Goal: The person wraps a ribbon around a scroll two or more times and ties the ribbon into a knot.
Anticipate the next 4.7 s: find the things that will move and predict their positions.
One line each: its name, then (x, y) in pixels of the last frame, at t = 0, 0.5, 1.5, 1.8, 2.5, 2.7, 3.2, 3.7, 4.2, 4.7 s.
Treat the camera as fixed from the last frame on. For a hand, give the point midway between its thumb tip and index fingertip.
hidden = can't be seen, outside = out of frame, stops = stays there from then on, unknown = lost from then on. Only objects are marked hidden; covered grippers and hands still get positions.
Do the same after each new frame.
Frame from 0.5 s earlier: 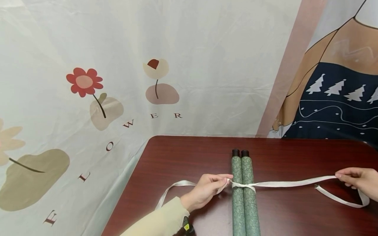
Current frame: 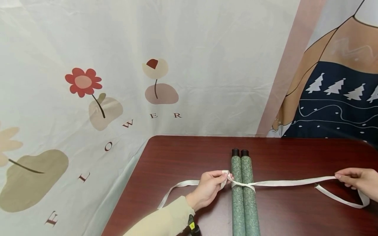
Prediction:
left hand: (225, 175) (224, 172) (224, 170) (225, 170) (228, 171) (230, 171) (233, 173) (235, 175) stops
right hand: (333, 176) (335, 177) (323, 197) (315, 186) (273, 160) (259, 158) (231, 163) (224, 166) (236, 161) (234, 173)

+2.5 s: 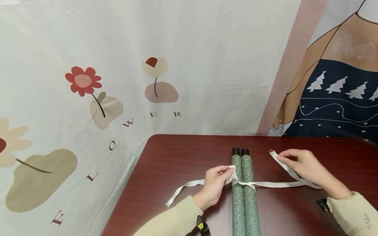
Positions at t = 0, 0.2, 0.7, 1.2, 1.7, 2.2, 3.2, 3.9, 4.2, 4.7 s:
left hand: (228, 170) (230, 170) (233, 172) (235, 174) (235, 173) (236, 172) (228, 172) (221, 172) (211, 175) (213, 191)
right hand: (273, 159) (260, 157) (231, 162) (224, 165) (236, 160) (235, 172) (236, 172) (237, 169) (239, 168) (239, 167)

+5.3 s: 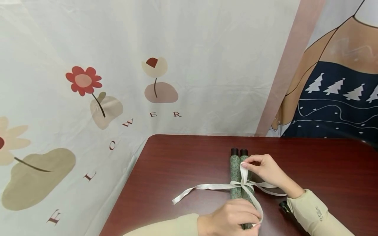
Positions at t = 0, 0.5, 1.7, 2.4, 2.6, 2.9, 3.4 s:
left hand: (253, 227) (265, 227) (240, 173) (239, 173) (238, 173) (237, 173) (235, 172)
right hand: (237, 166) (236, 167) (235, 169) (238, 191) (238, 198) (248, 199) (273, 203)

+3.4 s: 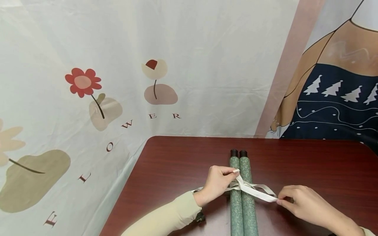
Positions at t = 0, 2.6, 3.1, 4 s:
right hand: (273, 205) (317, 197) (253, 194) (264, 209)

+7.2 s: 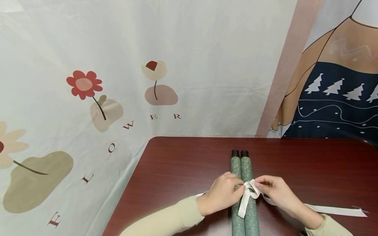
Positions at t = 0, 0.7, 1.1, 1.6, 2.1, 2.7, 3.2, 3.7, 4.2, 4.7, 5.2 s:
left hand: (240, 187) (240, 185) (241, 181) (245, 186) (245, 191) (244, 193) (242, 193) (239, 215) (233, 212) (221, 203) (215, 202)
right hand: (249, 185) (250, 186) (246, 188) (244, 186) (247, 184) (239, 180) (238, 184) (238, 182) (243, 175) (253, 169) (258, 169)

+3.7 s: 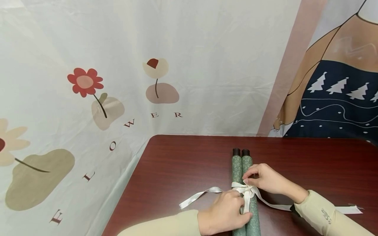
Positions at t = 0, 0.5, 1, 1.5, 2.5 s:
left hand: (240, 214) (233, 211) (222, 202) (216, 201) unknown
right hand: (239, 182) (244, 175) (254, 168) (260, 168) unknown

